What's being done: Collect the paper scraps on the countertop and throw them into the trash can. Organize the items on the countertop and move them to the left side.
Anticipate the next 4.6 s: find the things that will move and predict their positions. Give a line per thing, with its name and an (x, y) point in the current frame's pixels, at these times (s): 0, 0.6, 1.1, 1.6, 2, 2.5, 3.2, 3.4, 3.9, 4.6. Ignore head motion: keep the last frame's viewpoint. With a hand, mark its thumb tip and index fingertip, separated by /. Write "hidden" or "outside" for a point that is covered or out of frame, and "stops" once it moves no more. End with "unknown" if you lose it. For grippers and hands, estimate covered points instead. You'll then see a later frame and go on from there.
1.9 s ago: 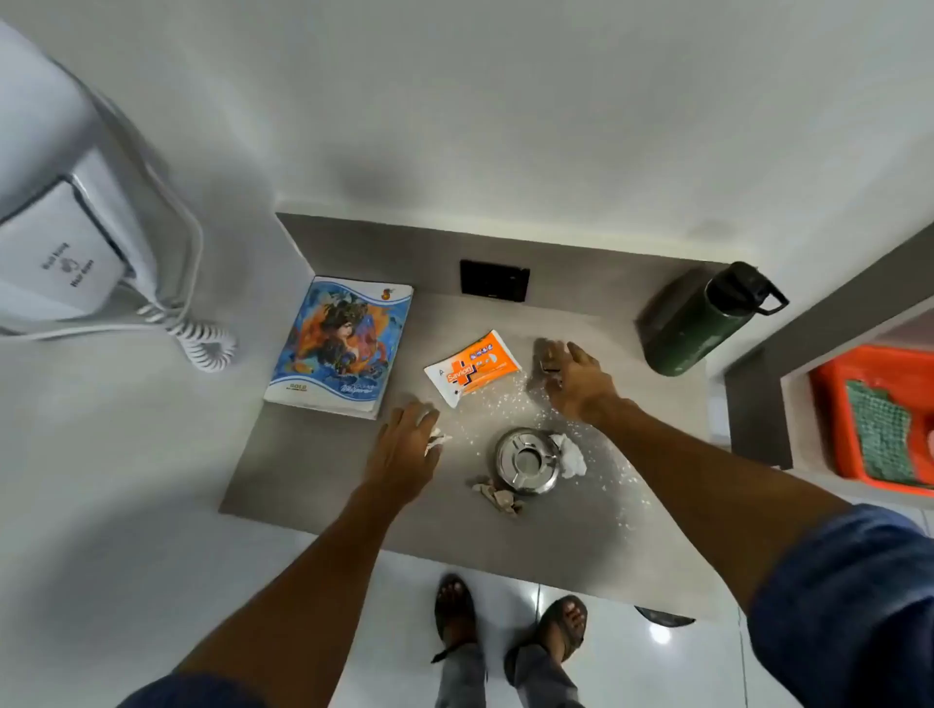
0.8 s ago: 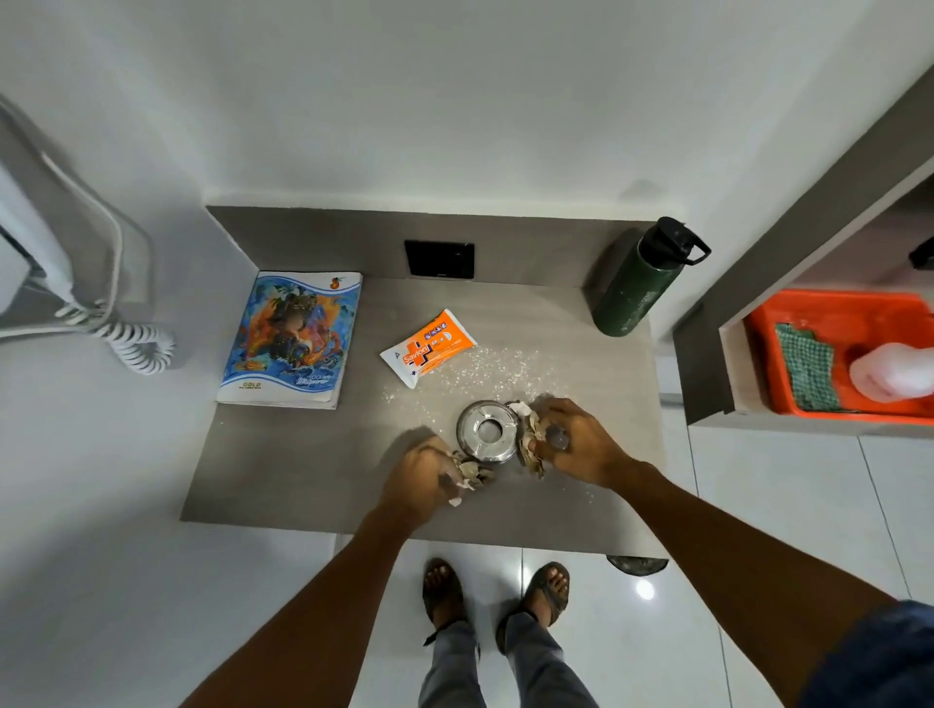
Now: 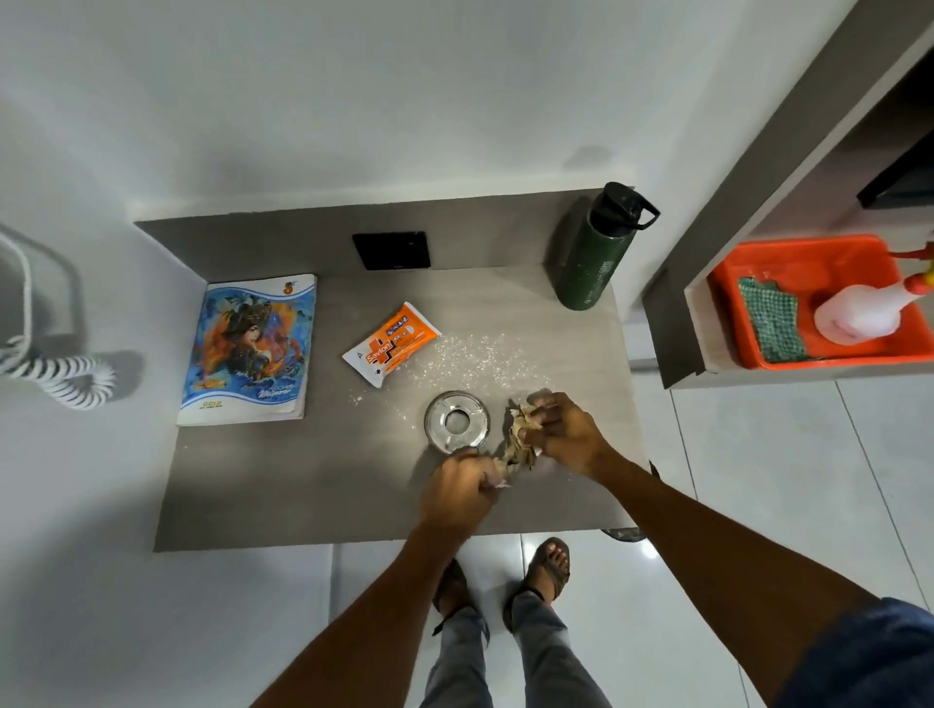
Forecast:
crumpled beige paper scraps: (498, 473) (671, 455) (694, 460) (678, 478) hidden hidden hidden hidden hidden hidden
crumpled brown and white paper scraps: (522, 429) (704, 469) (701, 490) hidden hidden hidden hidden hidden hidden hidden
orange and white packet: (391, 343) (391, 343) (391, 343) (391, 343) (391, 343) (391, 343) (389, 338) (409, 329) (409, 334) (260, 324)
round steel ashtray: (457, 422) (457, 422) (457, 422) (457, 422) (457, 422) (457, 422) (457, 422) (454, 420) (450, 419) (326, 353)
left hand: (491, 477)/(491, 481) (662, 473)/(664, 457) (683, 468)/(686, 458) (663, 483)/(668, 471) (691, 474)/(689, 453) (688, 413)/(684, 392) (435, 350)/(427, 326) (401, 341)/(387, 313) (402, 357)/(383, 324) (269, 335)/(227, 317)
right hand: (527, 441)/(536, 409) (707, 470)/(716, 466) (701, 488)/(709, 491) (678, 506)/(695, 511) (676, 500)/(692, 499) (698, 440)/(714, 431) (465, 395)/(499, 343) (426, 431)/(455, 365) (430, 450)/(452, 381) (305, 381)/(326, 318)

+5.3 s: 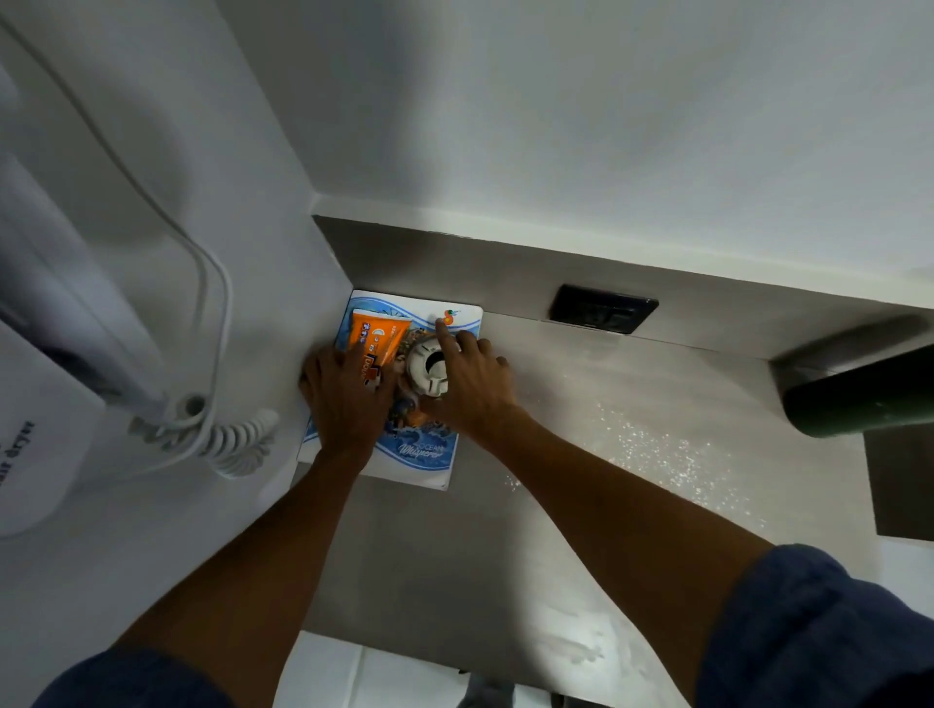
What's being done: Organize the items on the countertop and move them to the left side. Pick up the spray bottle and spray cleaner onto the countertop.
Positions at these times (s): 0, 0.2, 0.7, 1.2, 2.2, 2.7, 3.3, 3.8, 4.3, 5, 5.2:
green water bottle with black lid: (864, 396) (864, 396) (864, 396) (864, 396) (812, 364) (562, 312) (527, 314) (519, 312) (504, 325) stops
left hand: (391, 366)/(354, 349) (393, 366)/(353, 342) (496, 428)/(477, 390) (547, 542)/(511, 481) (537, 553)/(505, 485) (538, 552)/(504, 485) (538, 553)/(504, 484) (542, 557)/(504, 484) (594, 519)/(550, 461) (882, 563)/(830, 472) (929, 579)/(876, 485)
right hand: (410, 400)/(442, 317) (417, 408)/(460, 322) (541, 414)/(578, 344) (892, 446)/outside (814, 393)/(877, 345) (547, 345)/(599, 289) (516, 351)/(563, 297) (522, 372)/(571, 310) (674, 419)/(700, 359) outside outside

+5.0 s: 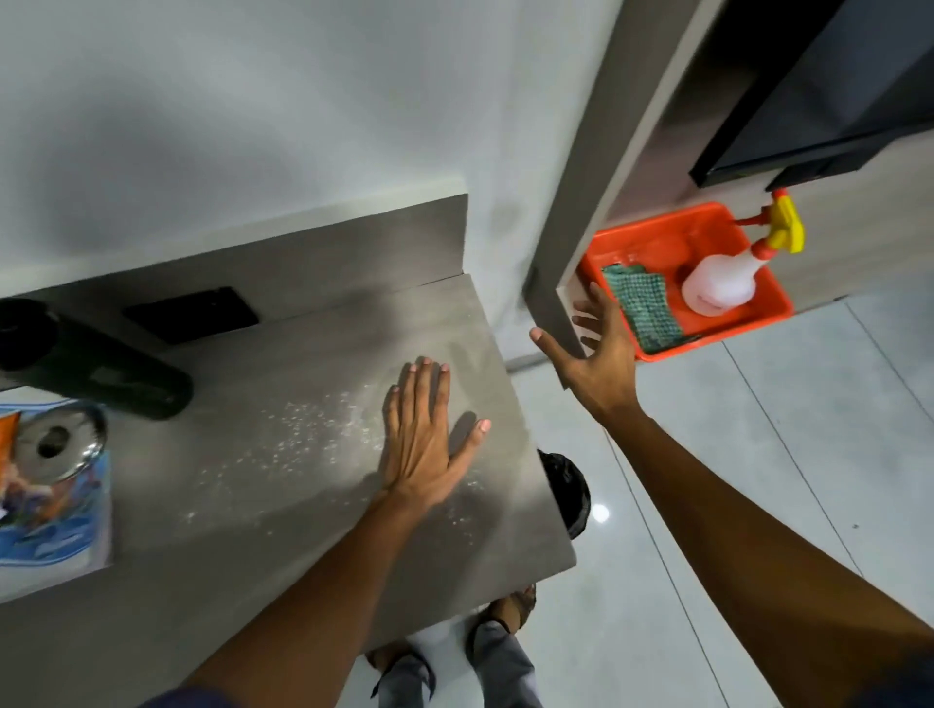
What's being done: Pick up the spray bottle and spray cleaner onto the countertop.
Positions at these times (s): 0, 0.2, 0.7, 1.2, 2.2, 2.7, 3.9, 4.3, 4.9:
white spray bottle with yellow nozzle: (728, 277) (728, 277) (712, 283) (711, 287) (484, 401) (416, 532) (489, 574) (479, 637) (381, 626)
left hand: (479, 417)/(438, 363) (523, 409)/(484, 355) (531, 406)/(500, 357) (532, 404)/(502, 356) (383, 461)/(347, 414) (250, 546)/(210, 512) (222, 562)/(166, 535) (223, 571)/(163, 538) (199, 572)/(165, 539)
right hand: (535, 330)/(588, 285) (648, 297)/(693, 278) (731, 247)/(759, 237) (761, 204)/(752, 207) (469, 331)/(450, 343) (334, 447)/(327, 485) (453, 476)/(428, 517) (422, 533)/(409, 574) (281, 523)/(276, 565)

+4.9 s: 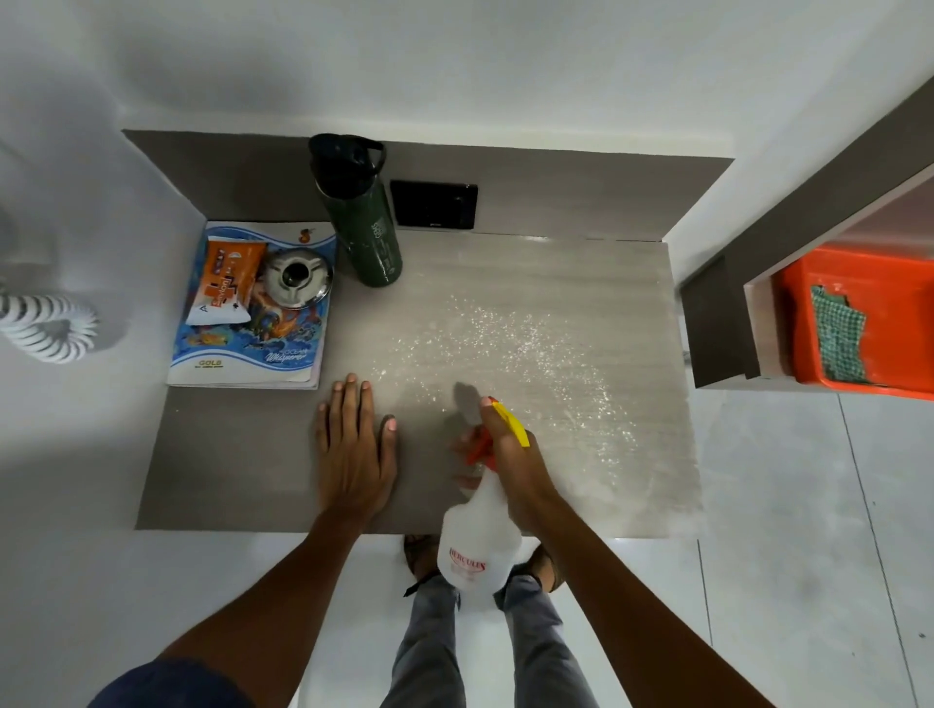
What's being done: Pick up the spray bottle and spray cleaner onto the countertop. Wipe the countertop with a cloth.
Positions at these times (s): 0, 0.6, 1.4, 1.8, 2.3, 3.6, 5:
white spray bottle with yellow nozzle: (480, 528) (591, 532) (526, 603) (499, 521) (592, 549) (861, 461) outside
left hand: (386, 419)/(360, 384) (393, 421)/(360, 384) (397, 445)/(364, 396) (396, 453)/(363, 402) (401, 455)/(364, 404) (704, 403)/(665, 345) (696, 390)/(667, 327)
right hand: (481, 399)/(463, 433) (629, 414)/(597, 451) (520, 465)/(505, 490) (512, 401)/(500, 437) (627, 430)/(604, 466) outside/(916, 374) outside

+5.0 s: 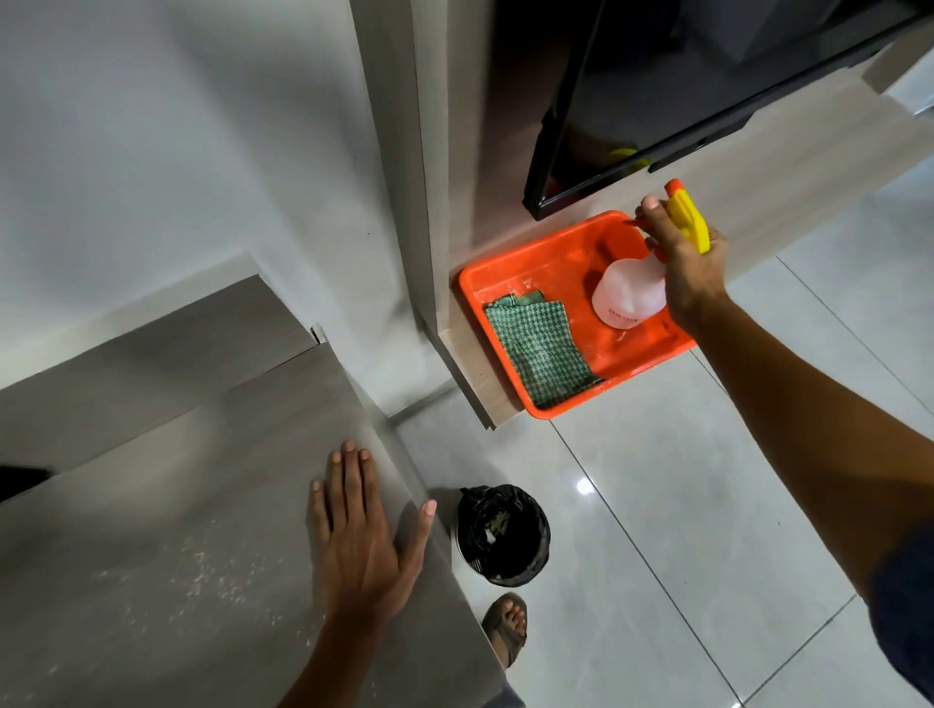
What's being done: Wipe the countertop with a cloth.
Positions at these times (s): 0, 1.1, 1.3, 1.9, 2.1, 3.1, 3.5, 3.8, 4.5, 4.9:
green checkered cloth: (540, 346) (522, 322) (520, 323) (551, 309) (527, 330) (257, 573) (158, 556) (36, 684) (394, 595) (197, 589)
left hand: (422, 504)/(355, 452) (424, 504)/(357, 452) (424, 503)/(355, 452) (417, 502)/(359, 452) (359, 526)/(305, 472) outside outside outside outside outside
right hand: (654, 195)/(663, 207) (509, 354)/(515, 308) (509, 352)/(514, 308) (562, 307)/(544, 290) (543, 326)/(521, 300) (229, 622)/(252, 548) (96, 608)/(123, 534) outside (349, 651)/(374, 579) (147, 643)/(160, 570)

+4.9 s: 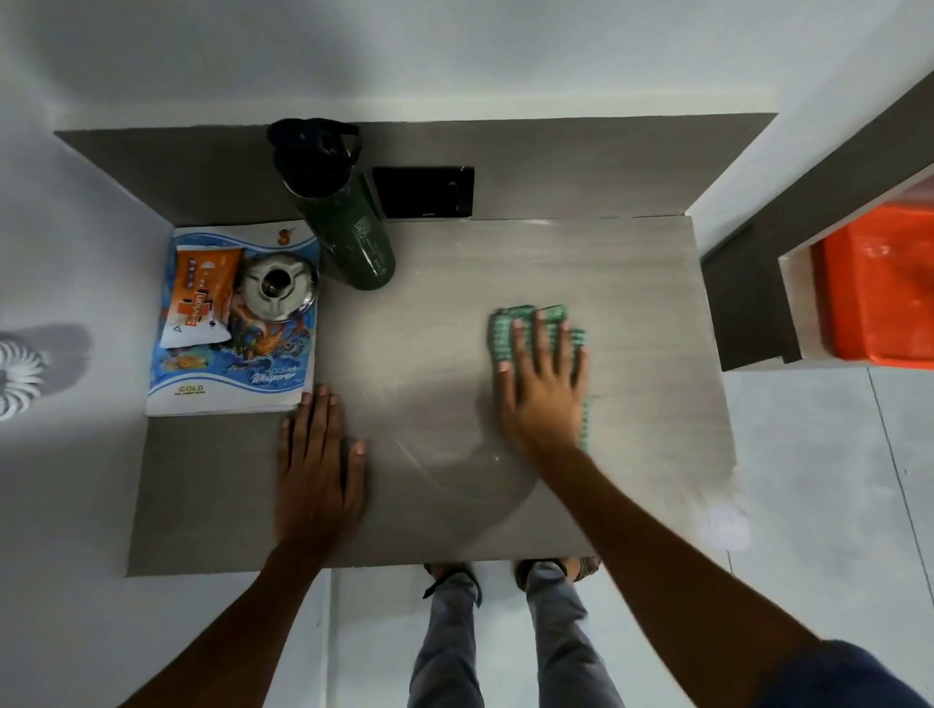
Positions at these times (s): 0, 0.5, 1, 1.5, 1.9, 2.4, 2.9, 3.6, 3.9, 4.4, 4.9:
green checkered cloth: (537, 350) (526, 466) (566, 399) (406, 404) (518, 382) (450, 274) (482, 396) (646, 285) (493, 280) (537, 453) (671, 275)
left hand: (355, 443)/(328, 397) (351, 442)/(327, 396) (352, 451)/(327, 397) (351, 457)/(327, 398) (353, 455)/(330, 397) (363, 451)/(348, 399) stops
right hand: (508, 364)/(526, 321) (505, 498)/(514, 445) (531, 409)/(559, 373) (381, 434)/(381, 384) (489, 404)/(504, 359) (420, 282)/(434, 242) (466, 427)/(471, 377) (615, 288)/(644, 257) (464, 296)/(479, 253) (516, 488)/(527, 433) (640, 274)/(667, 243)

